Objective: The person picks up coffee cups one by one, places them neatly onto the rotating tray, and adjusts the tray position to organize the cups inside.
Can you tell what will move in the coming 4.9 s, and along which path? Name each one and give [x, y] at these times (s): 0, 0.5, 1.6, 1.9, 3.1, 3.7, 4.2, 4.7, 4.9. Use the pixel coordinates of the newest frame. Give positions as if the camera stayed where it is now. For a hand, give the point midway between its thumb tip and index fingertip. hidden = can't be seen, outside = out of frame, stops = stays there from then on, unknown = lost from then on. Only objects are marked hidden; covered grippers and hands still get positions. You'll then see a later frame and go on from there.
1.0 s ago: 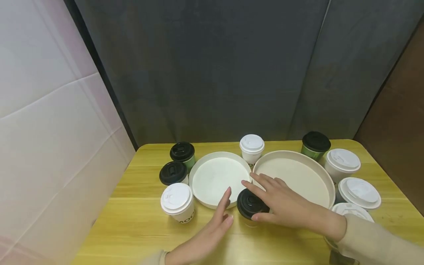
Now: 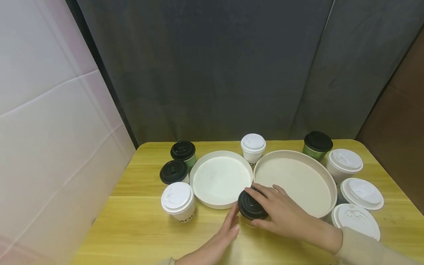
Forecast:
brown paper cup with black lid: [253, 207] [252, 207] [247, 200] [244, 196] [230, 182] [228, 185] [226, 185] stops
right hand: [239, 204] [239, 204] [234, 196] [232, 191] [218, 176] [216, 179] stops

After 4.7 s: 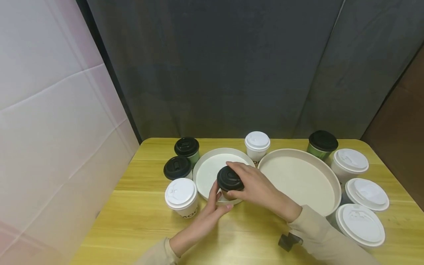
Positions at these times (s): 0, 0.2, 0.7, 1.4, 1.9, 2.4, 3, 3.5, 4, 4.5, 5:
brown paper cup with black lid: [230, 183] [229, 183] [230, 188] [230, 188] [230, 188] [230, 188] [230, 188] [230, 188] [230, 188] [220, 185] [209, 181]
left hand: [214, 188] [213, 189] [215, 202] [220, 214] [222, 216] [218, 216] [213, 215] [228, 223] [239, 220] [233, 222] [223, 220]
right hand: [218, 177] [217, 177] [220, 178] [245, 192] [254, 202] [245, 203] [239, 203] [239, 198] [243, 195] [241, 197] [236, 198]

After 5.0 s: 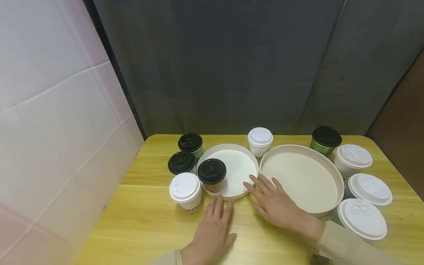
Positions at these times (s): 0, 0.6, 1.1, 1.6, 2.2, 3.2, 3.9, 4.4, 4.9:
brown paper cup with black lid: [212, 175] [209, 170] [207, 164] stops
white printed cup with white lid: [186, 192] [186, 192] [186, 192] [186, 192] [186, 192] [186, 192] [188, 192] [189, 193] [194, 196]
left hand: [225, 214] [219, 211] [217, 210] [215, 209] [216, 208] [186, 182] [184, 186] [184, 185] [190, 189]

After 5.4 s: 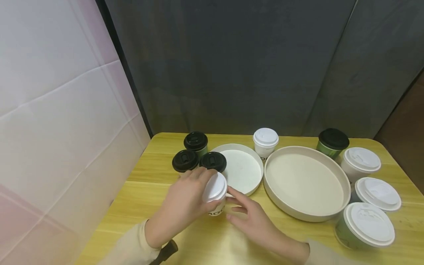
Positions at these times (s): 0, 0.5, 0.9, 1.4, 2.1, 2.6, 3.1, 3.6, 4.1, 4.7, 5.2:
white printed cup with white lid: [213, 194] [230, 185] [239, 174] [241, 172] [240, 175] stops
left hand: [209, 187] [226, 180] [233, 172] [235, 169] [234, 173] [233, 174] [234, 174] [234, 172] [230, 158] [224, 185] [217, 197]
right hand: [216, 198] [234, 192] [242, 183] [245, 180] [242, 183] [241, 184] [241, 186] [243, 186] [254, 178] [257, 181] [253, 188]

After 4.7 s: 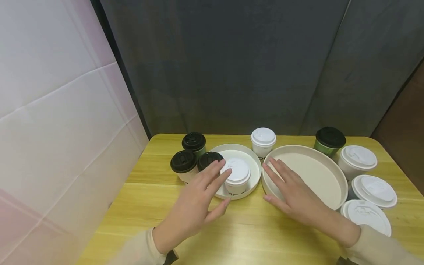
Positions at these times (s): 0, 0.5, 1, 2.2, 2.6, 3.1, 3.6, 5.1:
brown paper cup with black lid: [210, 162] [210, 162] [210, 162] [209, 158] [210, 155] [212, 152] [213, 151] [218, 148]
white printed cup with white lid: [236, 176] [236, 176] [236, 176] [223, 177] [220, 176] [216, 175] [216, 174] [209, 168]
left hand: [222, 184] [216, 197] [218, 208] [204, 199] [198, 196] [194, 192] [203, 205] [212, 208]
right hand: [254, 180] [251, 188] [248, 190] unknown

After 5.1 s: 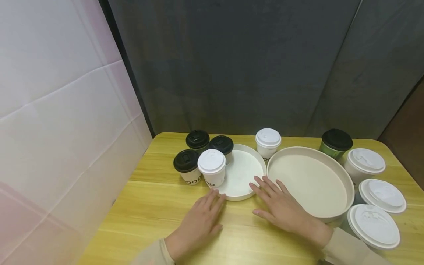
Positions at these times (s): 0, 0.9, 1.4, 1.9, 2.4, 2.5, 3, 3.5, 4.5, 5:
white printed cup with black lid: [188, 167] [188, 167] [188, 167] [188, 167] [188, 167] [188, 167] [189, 167] [189, 167] [184, 174] [192, 180]
left hand: [215, 209] [204, 200] [201, 197] [194, 183] [183, 159] [183, 158] [185, 157] [183, 157] [179, 164] [188, 171]
right hand: [243, 196] [240, 198] [238, 198] [218, 191] [196, 183] [193, 182] [186, 180] [185, 180] [184, 185] [195, 196]

